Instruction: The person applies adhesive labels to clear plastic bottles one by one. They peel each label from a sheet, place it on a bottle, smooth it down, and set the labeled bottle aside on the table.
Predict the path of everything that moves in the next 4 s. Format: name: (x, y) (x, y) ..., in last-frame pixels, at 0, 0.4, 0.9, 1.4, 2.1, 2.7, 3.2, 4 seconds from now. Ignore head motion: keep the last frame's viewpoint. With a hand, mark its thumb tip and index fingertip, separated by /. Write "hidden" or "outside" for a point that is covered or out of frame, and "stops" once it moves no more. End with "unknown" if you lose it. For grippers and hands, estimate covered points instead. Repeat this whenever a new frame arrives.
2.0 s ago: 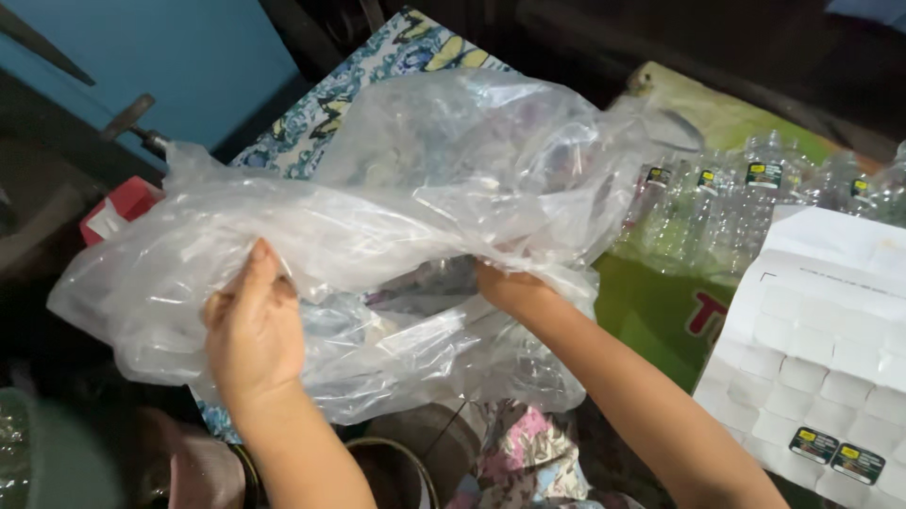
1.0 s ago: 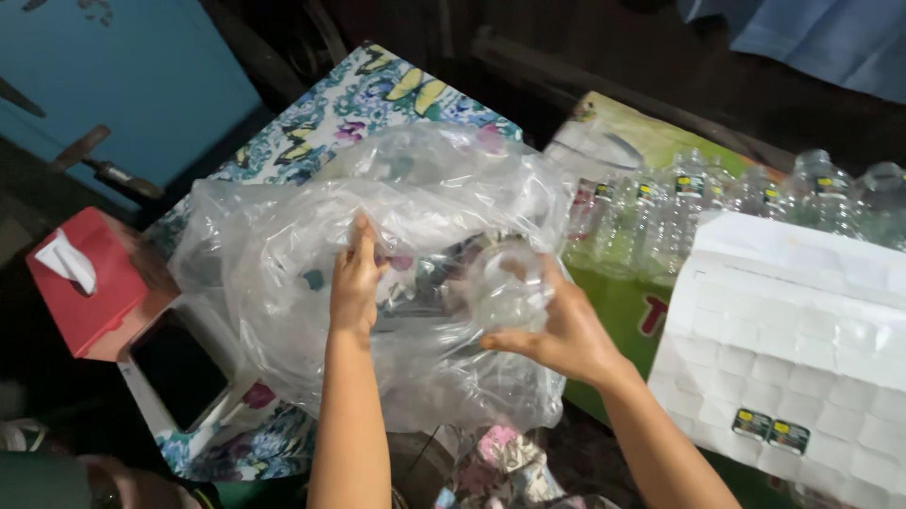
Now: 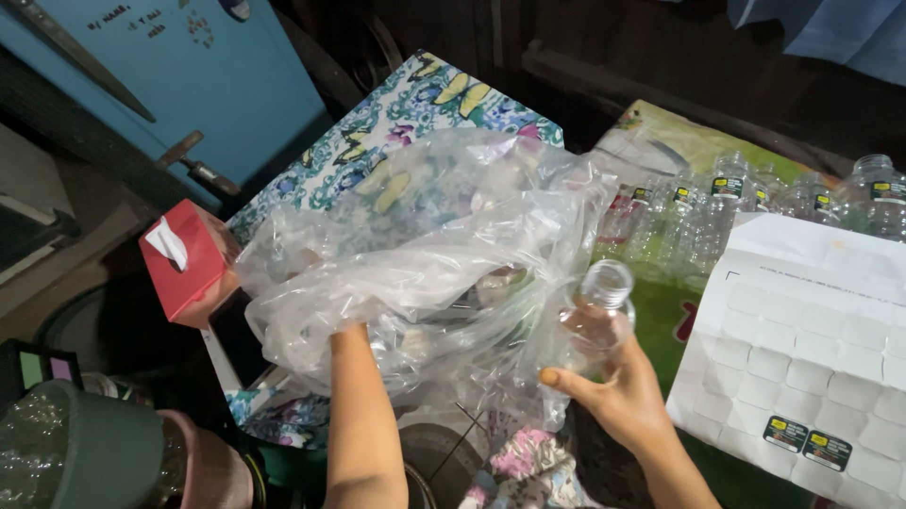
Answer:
large clear plastic bag: (425, 269) (433, 261) (434, 266) (452, 264) (449, 260) (446, 260) (451, 262) (447, 270)
clear plastic bottle: (583, 339) (529, 341) (530, 291) (569, 248) (542, 272) (523, 262) (536, 268) (629, 307)
clear plastic bottle: hidden hidden hidden hidden hidden hidden (479, 299) (515, 281)
left hand: (348, 239)/(328, 227) (391, 245)/(373, 228) (429, 258)/(417, 236) (481, 280)/(470, 257) (475, 237)/(466, 218) (475, 249)/(466, 229) (502, 318)/(475, 292) (496, 302)/(480, 265)
right hand: (545, 377)/(579, 305) (506, 378)/(543, 300) (501, 319)/(539, 260) (541, 251)/(601, 210) (515, 282)/(568, 234) (492, 288)/(530, 241) (503, 291)/(535, 242) (666, 312)/(610, 279)

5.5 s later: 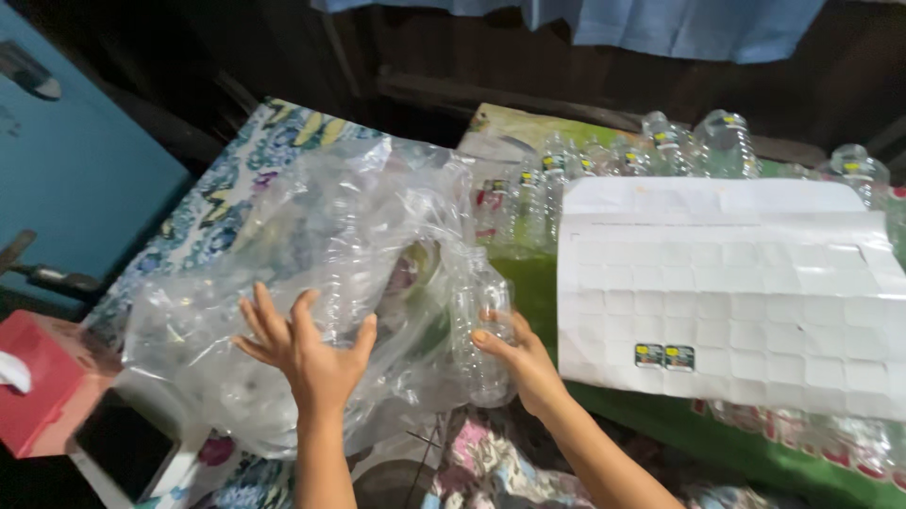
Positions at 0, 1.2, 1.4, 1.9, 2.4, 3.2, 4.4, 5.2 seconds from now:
large clear plastic bag: (319, 290) (304, 182) (323, 181) (331, 198) stops
clear plastic bottle: (480, 325) (402, 208) (431, 242) (517, 306) (512, 309) (517, 316) stops
clear plastic bottle: (340, 276) (282, 226) (340, 228) (451, 292) stops
white label sheet: (729, 294) (729, 294) (729, 294) (729, 294) (729, 294) (722, 322) (728, 327) outside
left hand: (364, 319)/(311, 294) (351, 258)/(283, 238) (397, 266)/(332, 230) (481, 314)/(440, 282) (478, 317)/(427, 281) (596, 414)/(569, 369) (618, 377)/(593, 330) (651, 291)/(640, 276)
right hand: (480, 337)/(481, 316) (398, 253)/(436, 207) (426, 276)/(465, 225) (490, 320)/(524, 309) (485, 337)/(534, 307) (695, 475)/(710, 468) (873, 396)/outside outside

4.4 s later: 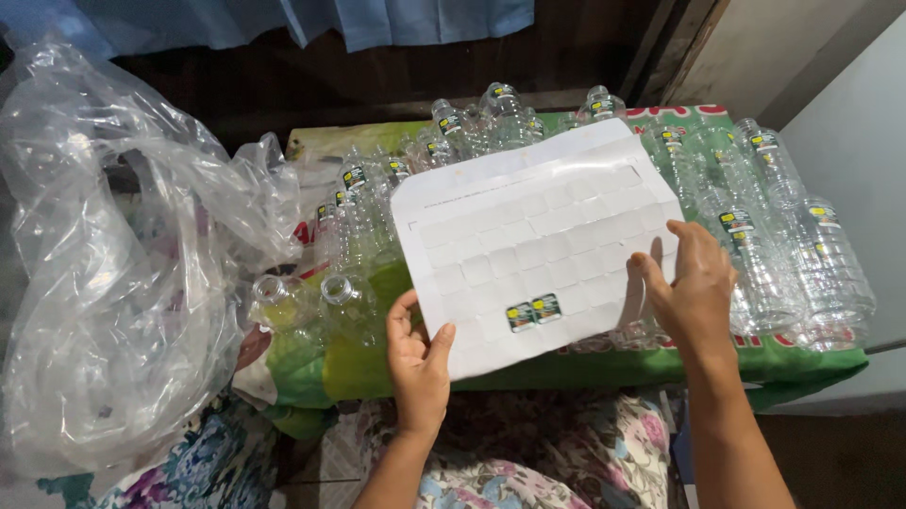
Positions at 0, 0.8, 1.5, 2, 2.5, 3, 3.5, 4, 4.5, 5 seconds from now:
white label sheet: (538, 247) (599, 125) (544, 270) (555, 262) (556, 259) (555, 259) (554, 264) stops
small black and yellow label: (521, 315) (521, 315) (521, 315) (521, 315) (521, 315) (501, 201) (500, 203) (502, 202) (498, 202) hidden
left hand: (452, 325)/(420, 292) (354, 232)/(343, 222) (395, 164)/(391, 163) (429, 188)/(431, 188) (450, 239)/(465, 224) (449, 238)/(465, 225) (452, 234)/(469, 222) (452, 233)/(470, 219) stops
right hand: (636, 259)/(673, 223) (867, 181)/outside (660, 246)/(679, 209) (490, 254)/(497, 228) (492, 225)/(501, 209) (491, 222)/(495, 207) (497, 218)/(496, 209) (492, 220)/(495, 216) (497, 209)/(497, 207) (497, 214)/(482, 199)

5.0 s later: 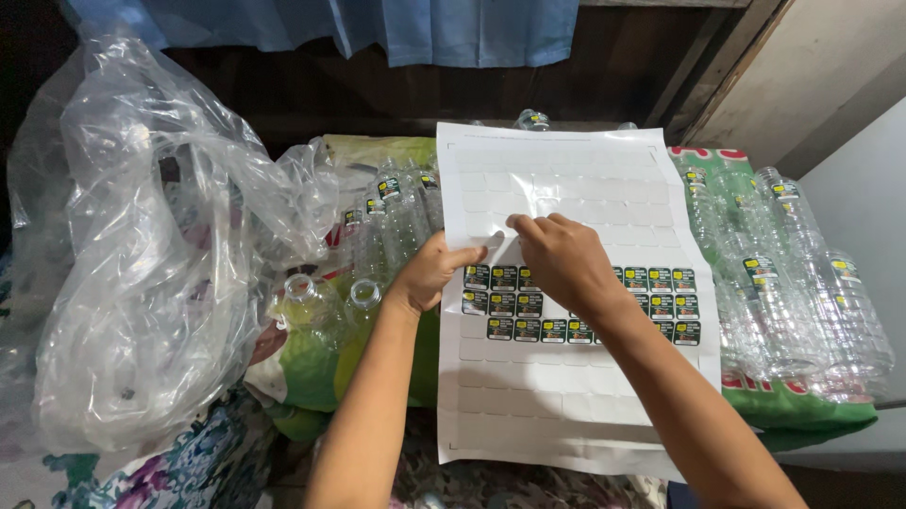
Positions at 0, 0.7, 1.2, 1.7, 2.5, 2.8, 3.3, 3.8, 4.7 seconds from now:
white label sheet: (575, 294) (573, 293) (575, 293) (573, 295) (563, 323) stops
small black and yellow label: hidden hidden (518, 226) (538, 222) (534, 244) (518, 262) (486, 312) (495, 360) (486, 372)
left hand: (482, 251)/(496, 238) (482, 248)/(495, 235) (481, 252)/(492, 237) (476, 253)/(487, 239) (475, 254)/(467, 237) (504, 302)/(504, 295) (480, 306)/(498, 308) (489, 365)/(503, 365) (417, 333)/(352, 329)
right hand: (529, 239)/(516, 223) (520, 237)/(515, 219) (523, 235)/(510, 213) (552, 215)/(555, 196) (554, 242)/(562, 226) (537, 261)/(544, 245) (501, 331)/(495, 304) (514, 362)/(509, 353) (510, 374)/(505, 370)

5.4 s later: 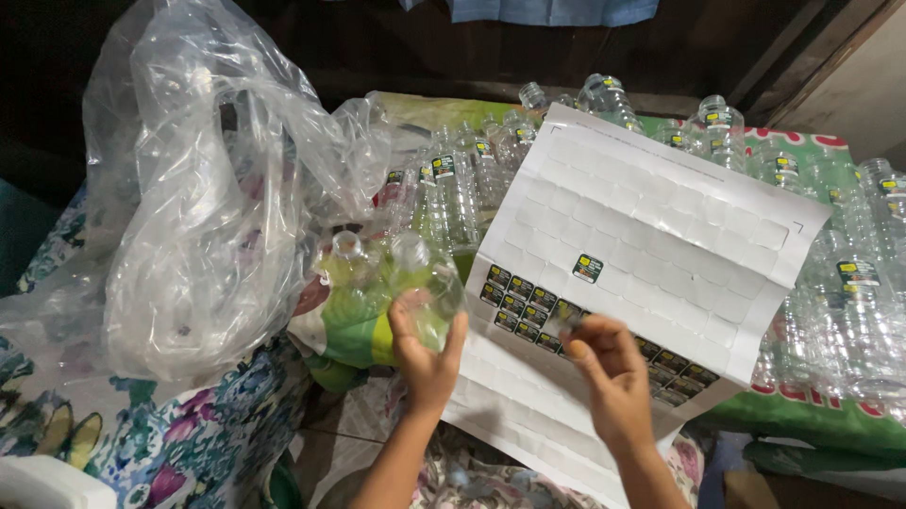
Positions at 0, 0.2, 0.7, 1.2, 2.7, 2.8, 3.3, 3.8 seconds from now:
clear plastic bottle: (425, 287) (481, 332) (532, 375) (528, 386) (520, 381) stops
small black and yellow label: (565, 325) (590, 280) (571, 291) (565, 292) (533, 378) stops
left hand: (463, 318)/(419, 291) (494, 369)/(466, 321) (533, 401)/(501, 344) (482, 368)/(531, 356) (515, 380)/(503, 327) (512, 378)/(504, 326) stops
right hand: (577, 348)/(581, 327) (567, 359)/(599, 291) (544, 359)/(576, 300) (546, 385)/(572, 306) (555, 381)/(559, 348) stops

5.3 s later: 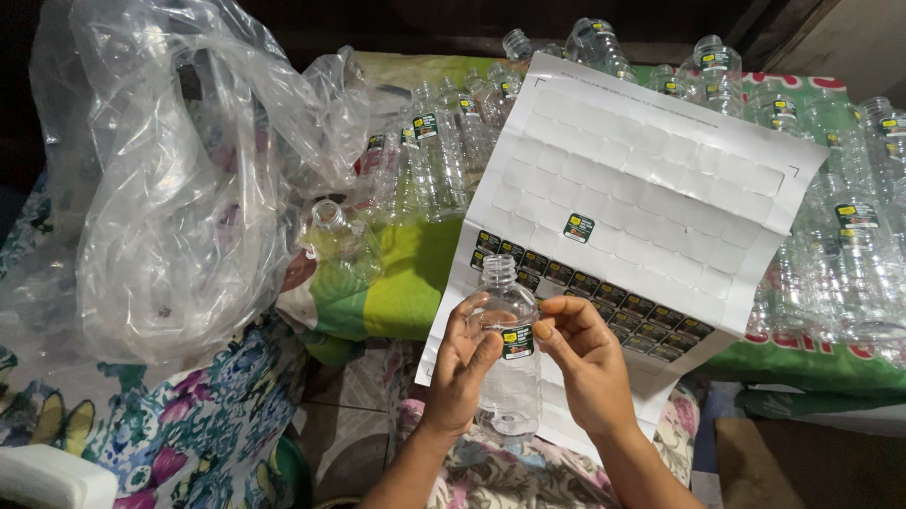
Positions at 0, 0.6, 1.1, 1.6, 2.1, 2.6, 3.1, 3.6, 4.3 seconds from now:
clear plastic bottle: (505, 351) (485, 333) (442, 276) (388, 247) (362, 245) (363, 238) stops
clear plastic bottle: (343, 239) (343, 239) (343, 239) (312, 231) (284, 289) (415, 281) (420, 273) stops
white label sheet: (613, 262) (613, 262) (613, 262) (613, 262) (613, 262) (613, 262) (609, 271) (607, 272) (633, 268)
small black and yellow label: (517, 341) (486, 319) (446, 292) (381, 258) (360, 258) (361, 259) hidden hidden hidden
left hand: (496, 336)/(489, 295) (458, 313)/(467, 281) (379, 296)/(345, 274) (350, 244)/(286, 230) (323, 297)/(237, 289) (456, 297)/(388, 260) (458, 287)/(394, 261) stops
right hand: (543, 328)/(544, 309) (524, 335)/(529, 310) (440, 348)/(450, 284) (395, 290)/(411, 234) (370, 282)/(399, 231) (505, 314)/(500, 300) (682, 332)/(730, 326) (706, 340)/(720, 334) (805, 375)/(837, 361)

